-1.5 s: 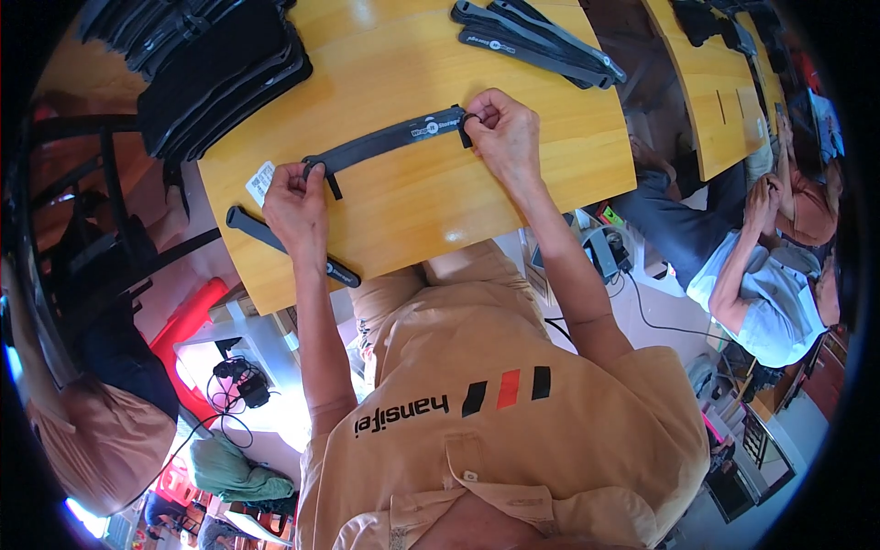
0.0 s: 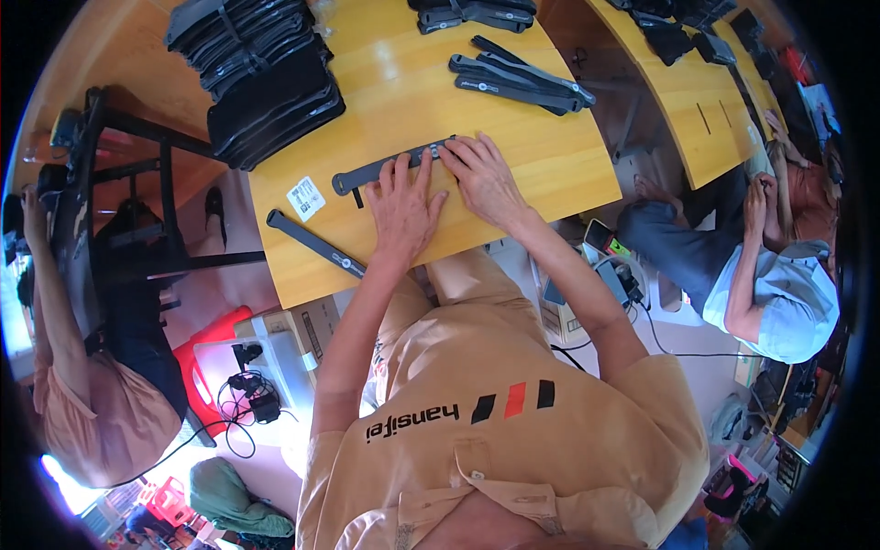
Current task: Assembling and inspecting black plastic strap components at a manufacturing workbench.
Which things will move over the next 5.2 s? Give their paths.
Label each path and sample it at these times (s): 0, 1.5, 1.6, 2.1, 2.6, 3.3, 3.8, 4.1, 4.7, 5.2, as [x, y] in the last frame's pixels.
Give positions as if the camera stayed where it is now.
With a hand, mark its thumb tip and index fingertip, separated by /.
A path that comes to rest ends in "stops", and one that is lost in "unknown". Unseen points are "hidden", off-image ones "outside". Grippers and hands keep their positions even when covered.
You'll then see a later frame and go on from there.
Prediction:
left hand: [442, 193]/[428, 152] [452, 198]/[432, 153] [453, 197]/[434, 154] [448, 198]/[425, 154] [348, 257]/[329, 268] [346, 269]/[338, 272] [353, 274]/[362, 264] [355, 270]/[368, 260] [367, 270]/[374, 261] [377, 271]/[375, 256]
right hand: [466, 176]/[445, 150] [480, 165]/[468, 143] [479, 165]/[466, 144] [479, 163]/[466, 142] [490, 152]/[478, 140] [381, 285]/[359, 262] [385, 279]/[369, 268] [411, 270]/[387, 267] [420, 279]/[397, 277] [418, 281]/[401, 273]

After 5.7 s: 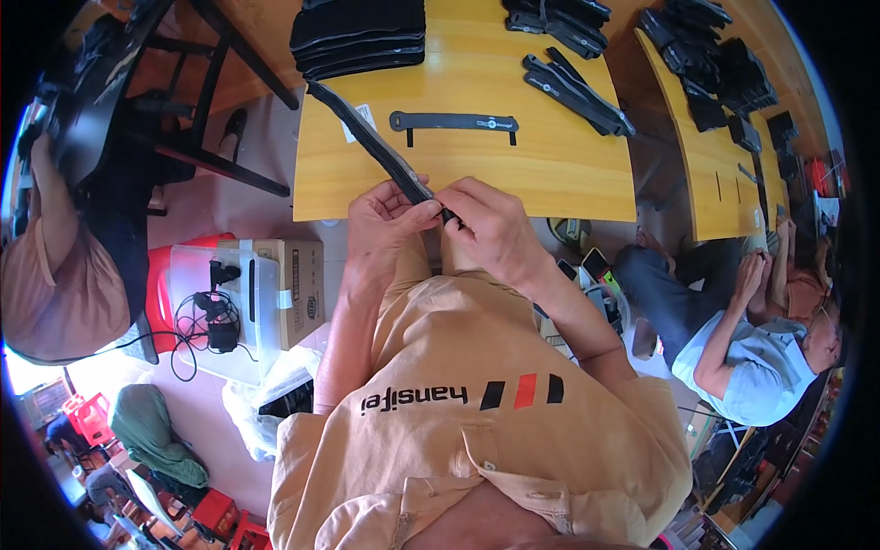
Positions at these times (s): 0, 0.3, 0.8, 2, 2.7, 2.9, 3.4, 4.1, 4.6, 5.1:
bunch of dark gray straps: [380, 150] [378, 153] [387, 166] [402, 160] [397, 162] [394, 167] [395, 164] [421, 172] [423, 175] [434, 180]
left hand: [433, 202]/[423, 179] [435, 207]/[427, 182] [437, 213]/[436, 188] [448, 211]/[446, 193] [446, 210]/[442, 189] [442, 213]/[439, 191] [438, 213]/[439, 194] [445, 225]/[452, 216] [446, 238]/[454, 221] [455, 233]/[453, 242]
right hand: [448, 215]/[446, 204] [454, 214]/[445, 200] [488, 207]/[466, 190] [474, 227]/[461, 211] [461, 221]/[460, 208] unknown

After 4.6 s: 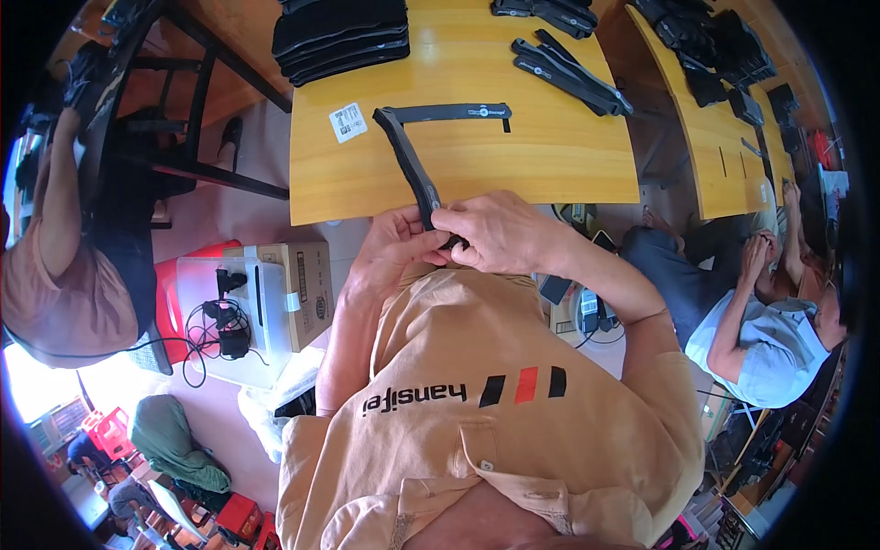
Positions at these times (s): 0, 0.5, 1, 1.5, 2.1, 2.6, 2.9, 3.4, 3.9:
bunch of dark gray straps: [414, 170] [425, 175] [439, 177] [442, 173] [459, 195] [450, 182] [450, 176] [459, 176] [443, 206]
left hand: [443, 233]/[450, 214] [451, 228]/[450, 236] [448, 242]/[448, 265] [448, 235]/[447, 258] [446, 245]/[447, 264] [441, 213]/[450, 248] [445, 211]/[454, 236] [448, 210]/[453, 232] [386, 231]/[387, 268]
right hand: [449, 250]/[459, 232] [462, 242]/[468, 236] [464, 244]/[468, 252] [473, 247]/[474, 240] [478, 235]/[483, 253] [475, 222]/[478, 239] [480, 232]/[475, 244] [466, 235]/[458, 225] [546, 149]/[539, 170]

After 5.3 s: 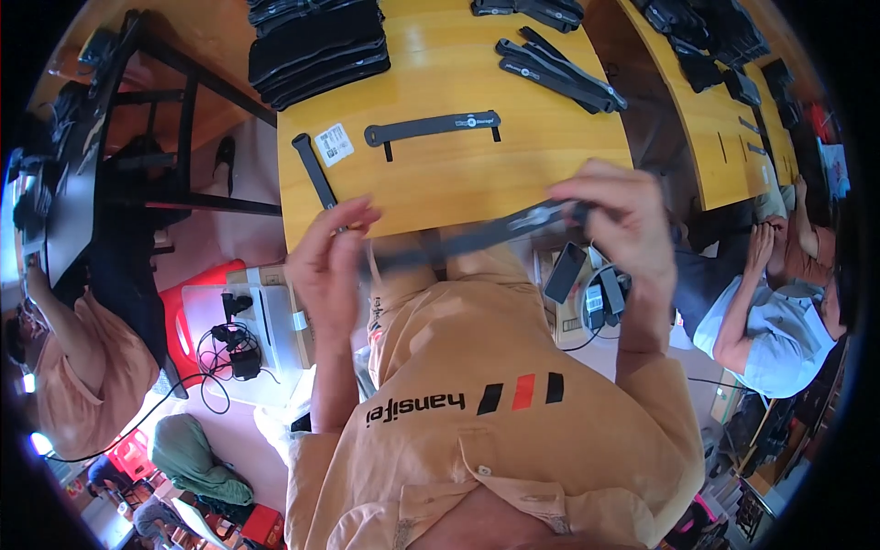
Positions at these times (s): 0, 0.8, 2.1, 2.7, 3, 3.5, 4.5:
dark gray strap with white logo: [474, 238] [442, 152] [436, 132] stops
left hand: [359, 229]/[364, 203] [379, 171]/[382, 177] [371, 150]/[369, 157] stops
right hand: [583, 213]/[557, 189] [523, 147]/[514, 134] [511, 139]/[503, 124] stops

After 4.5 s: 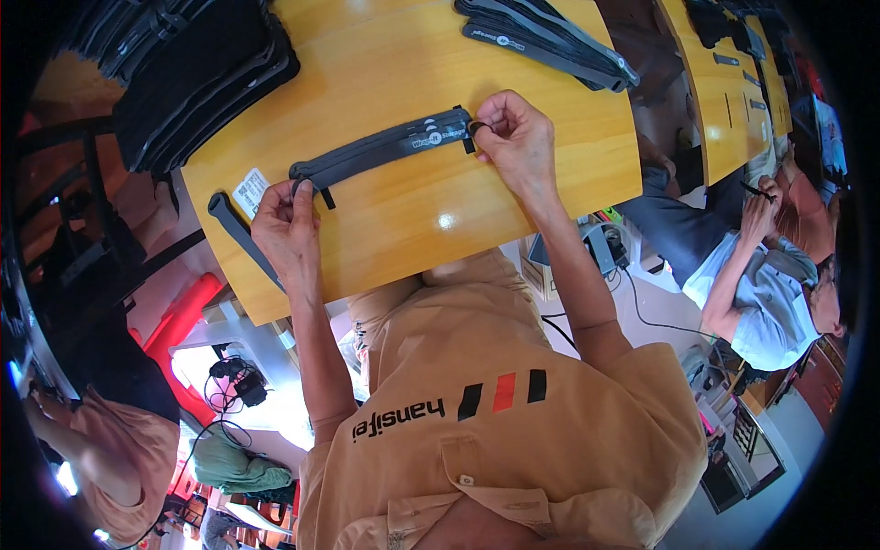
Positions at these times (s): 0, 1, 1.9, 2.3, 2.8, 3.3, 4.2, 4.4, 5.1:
bunch of dark gray straps: [249, 243] [249, 243] [249, 243] [249, 243] [249, 243] [249, 243] [259, 253] [268, 288] [305, 298]
left hand: [305, 183]/[304, 188] [304, 180]/[300, 186] [305, 172]/[290, 174] [291, 179]/[289, 175] [446, 172]/[426, 126] [409, 176]/[382, 127] [293, 265]/[273, 263] [305, 290]/[297, 285] [369, 317]/[370, 285]
right hand: [477, 127]/[480, 118] [475, 127]/[478, 119] [469, 118]/[475, 112] [492, 111]/[489, 101] [475, 142]/[458, 118] [474, 141]/[456, 117] [524, 117]/[515, 97] [495, 159]/[481, 141] [420, 314]/[396, 311]

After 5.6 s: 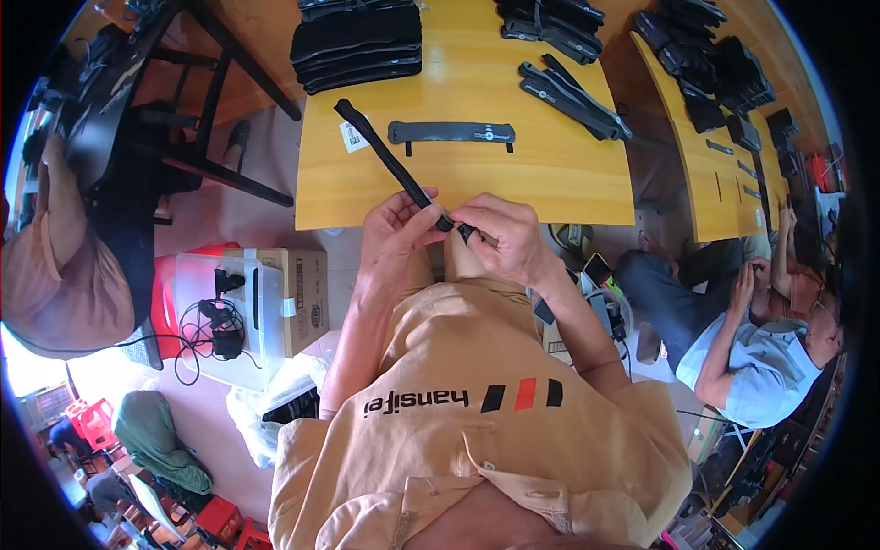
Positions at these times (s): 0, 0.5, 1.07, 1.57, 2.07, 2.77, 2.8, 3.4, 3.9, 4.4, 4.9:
bunch of dark gray straps: [393, 165] [396, 162] [367, 190] [370, 190] [387, 186] [389, 195] [389, 195] [379, 195] [373, 193] [375, 199] [382, 219]
left hand: [434, 205]/[433, 192] [437, 204]/[437, 195] [404, 223]/[415, 243] [402, 221]/[417, 236] [404, 226]/[417, 242] [401, 233]/[413, 254] [402, 233]/[413, 254] [406, 226]/[414, 244] [399, 221]/[410, 239] [377, 225]/[389, 254] [383, 275]/[381, 308]
right hand: [473, 226]/[459, 215] [471, 226]/[458, 215] [432, 238]/[423, 226] [427, 231]/[421, 222] [423, 229]/[416, 215] [434, 239]/[418, 224] [435, 239]/[418, 224] [423, 237]/[419, 222] [420, 225]/[414, 215] [408, 232]/[407, 219] [413, 286]/[405, 274]

